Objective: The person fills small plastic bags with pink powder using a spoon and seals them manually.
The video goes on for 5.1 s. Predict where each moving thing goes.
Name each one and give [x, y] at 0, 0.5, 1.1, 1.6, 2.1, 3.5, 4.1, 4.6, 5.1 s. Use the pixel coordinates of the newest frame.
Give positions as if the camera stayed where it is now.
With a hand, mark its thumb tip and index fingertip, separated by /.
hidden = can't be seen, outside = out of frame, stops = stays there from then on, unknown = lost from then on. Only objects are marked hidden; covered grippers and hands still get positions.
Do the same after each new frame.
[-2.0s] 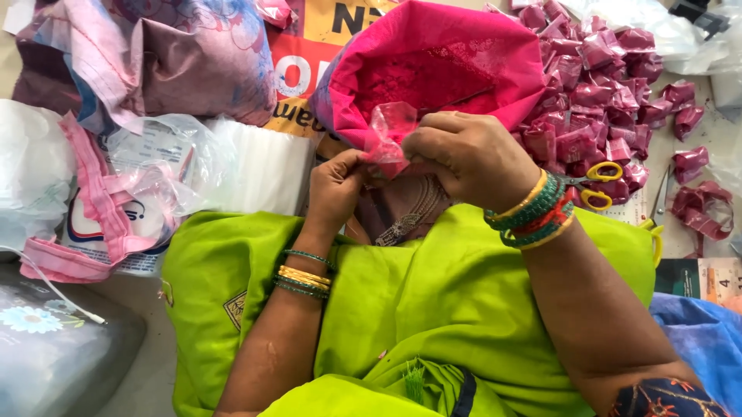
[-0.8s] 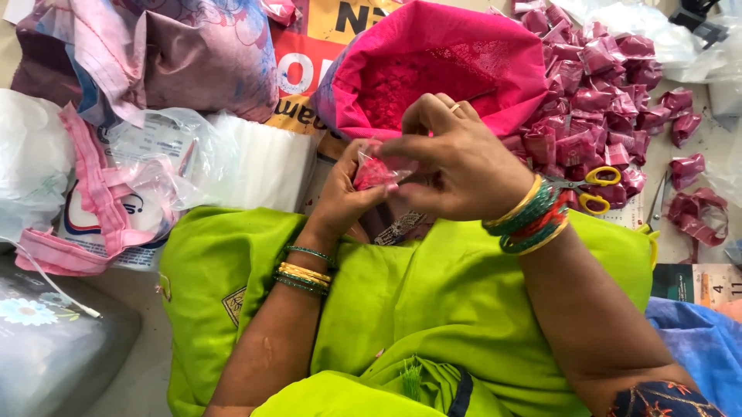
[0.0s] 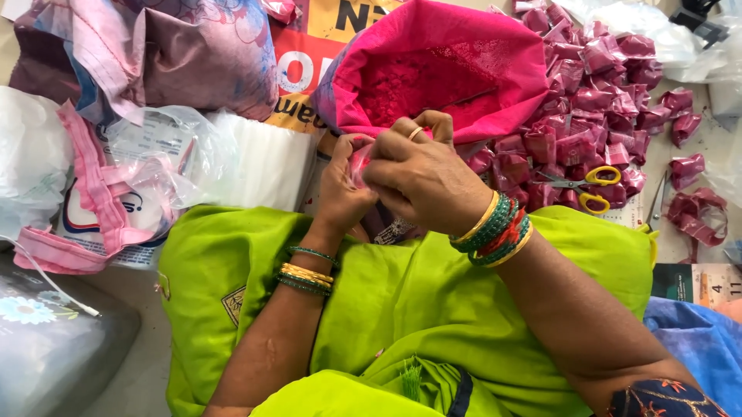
small clear plastic bag with pink powder: [361, 163] [374, 168] [380, 170] [372, 168] [362, 162] [380, 170] stops
metal spoon: [471, 98] [450, 105] [447, 107] [431, 108] [431, 108] [444, 109] [444, 110] [444, 95] [429, 85]
left hand: [384, 183]/[373, 142] [391, 181]/[377, 148] [396, 184]/[384, 147] [394, 178]/[378, 143] [385, 173]/[369, 138] [398, 186]/[381, 150] stops
right hand: [378, 190]/[375, 184] [492, 74]/[478, 68] [497, 95]/[484, 84] [413, 152]/[415, 131] [382, 166]/[377, 138] [495, 94]/[477, 87] [496, 95]/[479, 87] [483, 80]/[482, 68] [440, 87]/[430, 63]

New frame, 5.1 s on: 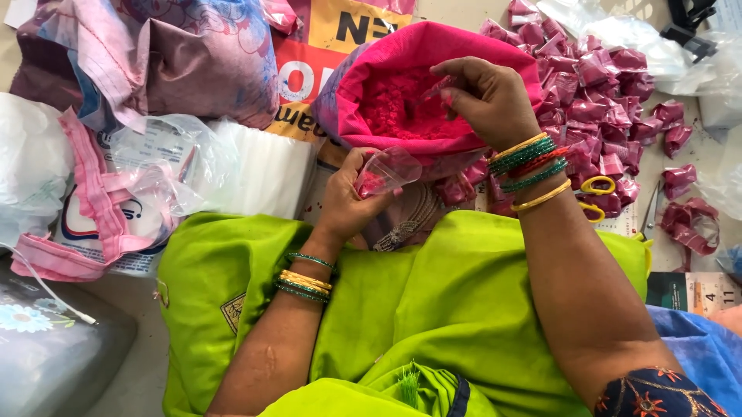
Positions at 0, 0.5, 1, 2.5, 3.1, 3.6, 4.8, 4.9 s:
small clear plastic bag with pink powder: [381, 175] [379, 174] [371, 172] [373, 172] [374, 170] [368, 165] stops
metal spoon: [434, 91] [435, 90] [435, 103] [443, 102] [446, 98] [454, 89] [429, 113] [420, 117]
left hand: [399, 191]/[383, 156] [397, 193]/[385, 156] [396, 195]/[385, 156] [396, 192]/[384, 155] [390, 192]/[382, 154] [380, 181]/[365, 156] [321, 155]/[366, 146] [315, 157]/[366, 145]
right hand: [444, 94]/[435, 70] [463, 79]/[442, 60] [438, 104]/[424, 84] [479, 74]/[475, 82] [489, 69]/[483, 76] [494, 61]/[489, 69] [458, 83]/[454, 86] [440, 92]/[437, 95]

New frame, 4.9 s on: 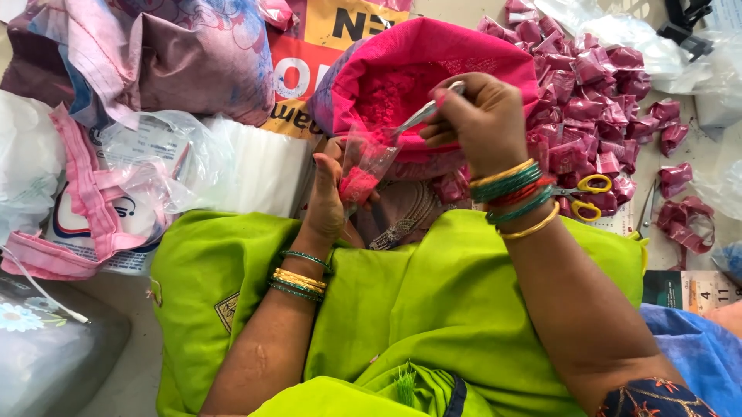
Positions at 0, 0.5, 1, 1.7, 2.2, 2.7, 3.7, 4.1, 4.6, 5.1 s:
small clear plastic bag with pink powder: [363, 169] [352, 169] [347, 169] [369, 185] [381, 166] [393, 148] [385, 174] [381, 171] [377, 180] [385, 177]
metal spoon: [419, 116] [429, 103] [439, 91] [428, 126] stops
left hand: [312, 155]/[363, 143] [272, 156]/[359, 139] [270, 154]/[353, 142] [305, 155]/[380, 159] [396, 204]/[398, 168] [380, 177]/[391, 166] [401, 214]/[406, 175] [402, 206]/[399, 178] [399, 211]/[398, 175] [369, 171]/[398, 171]
right hand: [439, 91]/[435, 93] [430, 122]/[428, 117] [462, 86]/[460, 82] [404, 186]/[404, 172] [413, 179]/[417, 170] [429, 170]/[429, 161] [388, 208]/[383, 199] [403, 214]/[377, 185] [405, 189]/[389, 170] [413, 175]/[411, 162]

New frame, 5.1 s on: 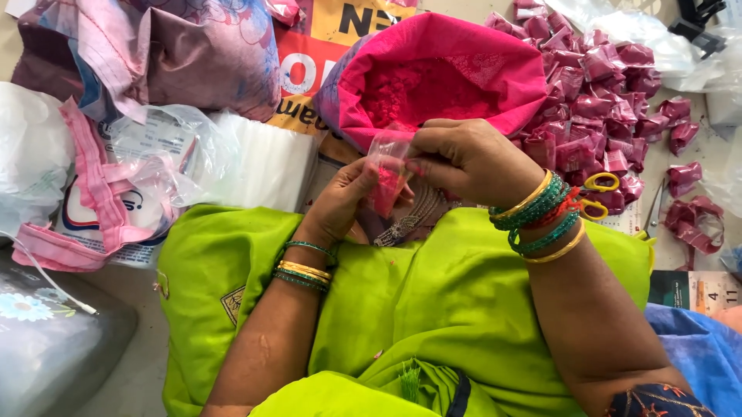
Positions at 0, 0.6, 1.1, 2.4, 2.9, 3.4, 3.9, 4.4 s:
small clear plastic bag with pink powder: [387, 174] [396, 185] [389, 189] [371, 182] outside hidden hidden hidden
left hand: [372, 168]/[401, 168] [381, 196]/[379, 180] [377, 190]/[370, 182] [346, 172]/[343, 148] [201, 139]/[203, 116] [127, 138]/[124, 134] [236, 164]/[220, 150] [184, 150]/[184, 150]
right hand: [415, 172]/[413, 159] [424, 183]/[415, 174] [417, 189]/[412, 176] [388, 178]/[389, 165] outside [313, 27]/outside [394, 211]/[386, 200] [387, 215]/[378, 202]

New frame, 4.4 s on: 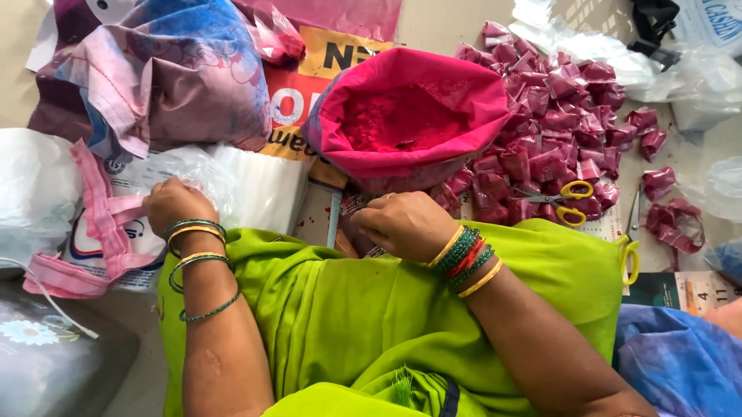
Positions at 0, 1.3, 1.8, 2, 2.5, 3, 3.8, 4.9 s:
small empty clear plastic bag: hidden hidden [215, 173] [301, 168] [351, 193] [358, 186] [351, 230] [378, 219]
left hand: [178, 188]/[177, 188] [207, 186]/[181, 179] [195, 171]/[192, 177] [302, 176]/[300, 176] [314, 178]/[315, 181] [328, 178]/[326, 183] [357, 199]/[354, 197] [390, 237]/[389, 190]
right hand: [367, 234]/[359, 222] [374, 221]/[370, 208] [369, 217]/[364, 205] [359, 211]/[340, 206] [381, 196]/[385, 203] [392, 201]/[402, 199] [373, 249]/[361, 242] [402, 247]/[378, 232]

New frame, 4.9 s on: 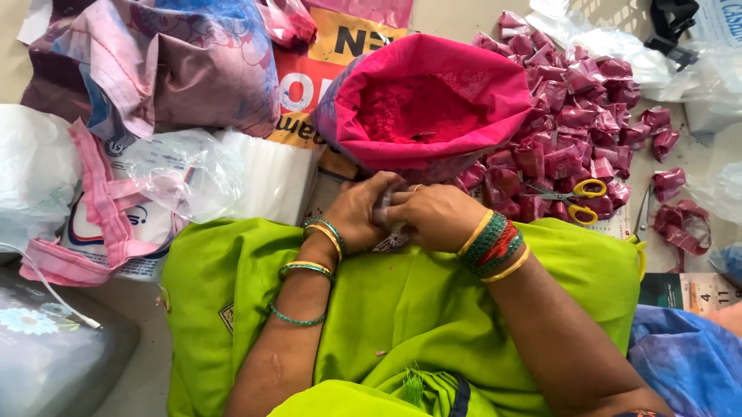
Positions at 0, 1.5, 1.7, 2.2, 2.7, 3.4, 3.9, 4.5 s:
metal spoon: [425, 136] [451, 97] [458, 101] [454, 112] [450, 110] [453, 103] [453, 102] [428, 128]
small empty clear plastic bag: [387, 211] [380, 197] [381, 197] [383, 197] [384, 197] [378, 193] [384, 186] [376, 180]
left hand: [399, 231]/[400, 182] [392, 214]/[388, 171] [389, 214]/[389, 171] [392, 216]/[391, 170] [393, 215]/[391, 171] [393, 211]/[387, 168] [398, 209]/[388, 166] [392, 198]/[382, 163]
right hand: [410, 241]/[386, 224] [465, 89]/[467, 87] [476, 86]/[476, 79] [462, 101]/[473, 104] [465, 97]/[472, 98] [487, 86]/[489, 84] [492, 84]/[494, 85] [464, 105]/[472, 103]

